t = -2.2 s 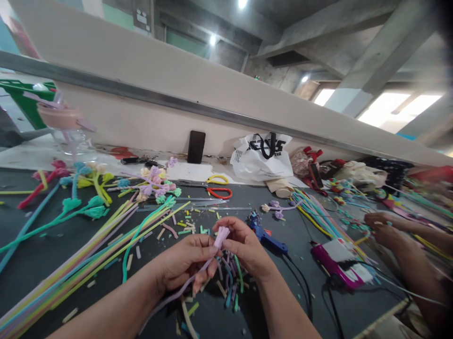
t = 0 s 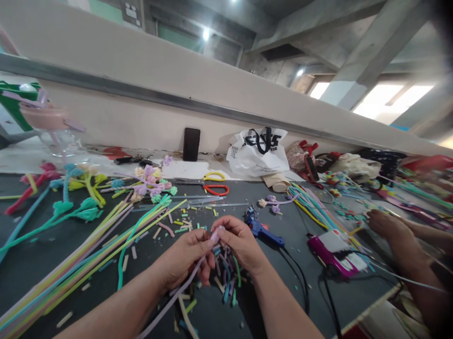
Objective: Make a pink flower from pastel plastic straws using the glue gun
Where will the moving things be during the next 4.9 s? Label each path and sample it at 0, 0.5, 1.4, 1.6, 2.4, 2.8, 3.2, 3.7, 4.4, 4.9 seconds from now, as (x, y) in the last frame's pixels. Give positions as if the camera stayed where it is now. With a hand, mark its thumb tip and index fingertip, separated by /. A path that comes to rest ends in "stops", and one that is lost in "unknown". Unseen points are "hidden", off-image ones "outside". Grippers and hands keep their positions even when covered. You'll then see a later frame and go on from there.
pink straw flower with long stem: (205, 253) (203, 247) (187, 227) (187, 226) (193, 229) (195, 233) (195, 237) (195, 237) (196, 239) (193, 234)
blue hot glue gun: (263, 233) (263, 233) (263, 233) (263, 233) (264, 216) (242, 254) (226, 254) (226, 254) (229, 255) (250, 220)
left hand: (216, 237)/(214, 245) (211, 235)/(208, 245) (192, 218)/(194, 221) (192, 217)/(194, 221) (199, 220)/(200, 223) (203, 224)/(201, 227) (205, 226)/(202, 230) (206, 226)/(203, 231) (206, 227)/(204, 231) (202, 225)/(200, 227)
right hand: (218, 231)/(215, 228) (224, 222)/(222, 212) (244, 242)/(235, 242) (245, 239)/(236, 240) (272, 229)/(267, 215) (238, 263)/(239, 248) (227, 262)/(229, 252) (224, 263)/(227, 257) (227, 263)/(229, 259) (251, 232)/(253, 226)

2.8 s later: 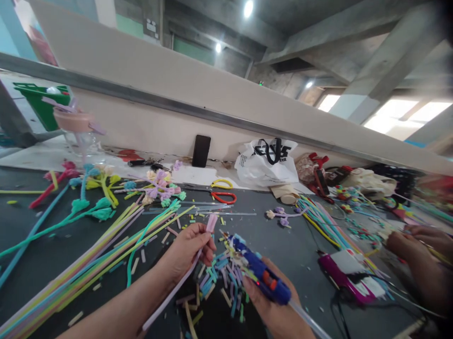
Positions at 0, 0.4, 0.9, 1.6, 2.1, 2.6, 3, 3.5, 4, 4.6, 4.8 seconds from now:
pink straw flower with long stem: (205, 242) (205, 246) (205, 247) (206, 248) (202, 243) (199, 239) (195, 236) (202, 240) (201, 245) stops
blue hot glue gun: (259, 269) (244, 269) (242, 268) (244, 269) (261, 233) (264, 228) (270, 237) stops
left hand: (213, 233)/(210, 236) (214, 236)/(211, 239) (217, 236)/(213, 240) (216, 237)/(213, 240) (212, 234)/(210, 236) (207, 229)/(206, 228) (203, 223)/(204, 222) (211, 229)/(209, 232) (214, 233)/(211, 235) (211, 232)/(207, 234) (212, 232)/(207, 234)
right hand: (248, 277)/(248, 261) (237, 275)/(238, 265) (234, 276)/(236, 270) (236, 276)/(238, 272) (260, 245)/(262, 239) (255, 244)/(248, 238) (217, 242)/(212, 245) (216, 238)/(209, 240) (223, 234)/(221, 235) (216, 232)/(217, 232) (216, 234)/(218, 235)

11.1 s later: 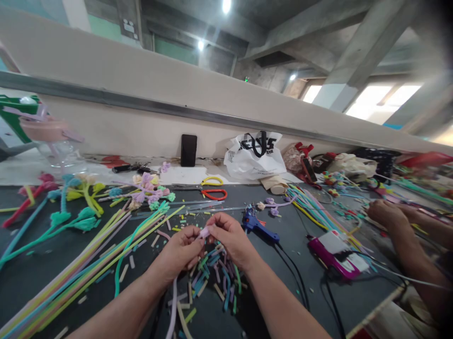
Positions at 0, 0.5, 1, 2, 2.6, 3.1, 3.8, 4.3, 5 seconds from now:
pink straw flower with long stem: (195, 245) (201, 247) (179, 244) (197, 253) (192, 256) (198, 249) (197, 251) (195, 246) (198, 245)
left hand: (209, 238)/(204, 241) (205, 234)/(202, 248) (185, 233)/(181, 240) (204, 237)/(207, 244) (207, 241)/(202, 244) (205, 241)/(206, 241) (201, 241)/(205, 246) (200, 238)/(203, 235) (205, 241)/(205, 231)
right hand: (208, 228)/(210, 227) (212, 234)/(210, 224) (212, 233)/(211, 211) (207, 238)/(207, 232) (209, 242)/(208, 240) (209, 245)/(206, 226) (211, 242)/(207, 232) (227, 215)/(220, 221) (211, 233)/(208, 223)

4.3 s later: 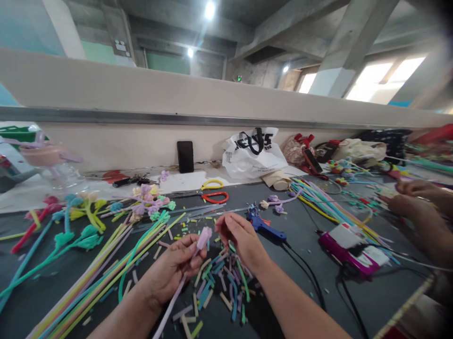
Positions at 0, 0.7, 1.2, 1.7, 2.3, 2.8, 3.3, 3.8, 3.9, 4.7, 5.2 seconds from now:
pink straw flower with long stem: (195, 255) (197, 253) (201, 254) (203, 259) (191, 273) (185, 281) (192, 253) (200, 256) (200, 258) (180, 257) (195, 254)
blue hot glue gun: (265, 228) (265, 228) (265, 228) (265, 228) (265, 228) (265, 228) (265, 228) (258, 225) (258, 225) (256, 222) (251, 225)
left hand: (199, 246)/(202, 242) (204, 248)/(204, 238) (206, 245)/(205, 252) (208, 251)/(204, 262) (191, 263)/(192, 271) (182, 273)/(181, 285) (195, 245)/(196, 252) (204, 251)/(198, 257) (204, 253)/(198, 258) (180, 254)/(179, 263) (197, 247)/(193, 251)
right hand: (225, 220)/(219, 226) (209, 239)/(207, 229) (215, 239)/(213, 236) (217, 250)/(211, 246) (236, 221)/(231, 206) (226, 273)/(223, 271) (248, 252)/(246, 235) (270, 241)/(261, 220) (269, 239)/(260, 218) (269, 233)/(264, 215) (264, 237)/(257, 216)

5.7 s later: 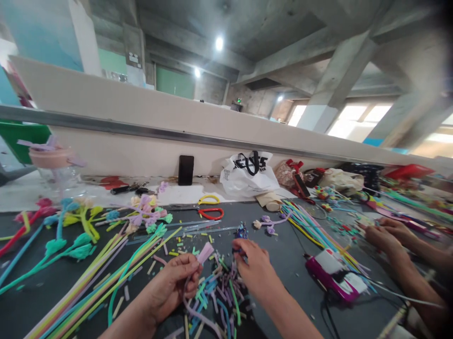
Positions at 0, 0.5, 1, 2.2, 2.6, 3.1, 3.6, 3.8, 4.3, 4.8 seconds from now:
pink straw flower with long stem: (195, 270) (192, 266) (185, 270) (201, 287) (206, 287) (205, 285) (210, 283) (210, 282) (210, 283) (209, 285)
blue hot glue gun: (244, 236) (251, 249) stops
left hand: (198, 264)/(193, 271) (194, 255)/(193, 265) (186, 269)/(180, 276) (206, 273)/(204, 289) (208, 277)/(202, 288) (210, 270)/(210, 276) (214, 285)/(217, 288) (213, 284)/(218, 288) (212, 282)/(215, 293) (217, 281)/(212, 299)
right hand: (240, 256)/(230, 247) (219, 257)/(216, 261) (219, 259)/(216, 264) (216, 280)/(215, 281) (213, 281)/(212, 283) (215, 275)/(215, 273) (217, 275)/(216, 273) (217, 275)/(215, 273) (215, 276)/(213, 274) (217, 281)/(213, 273)

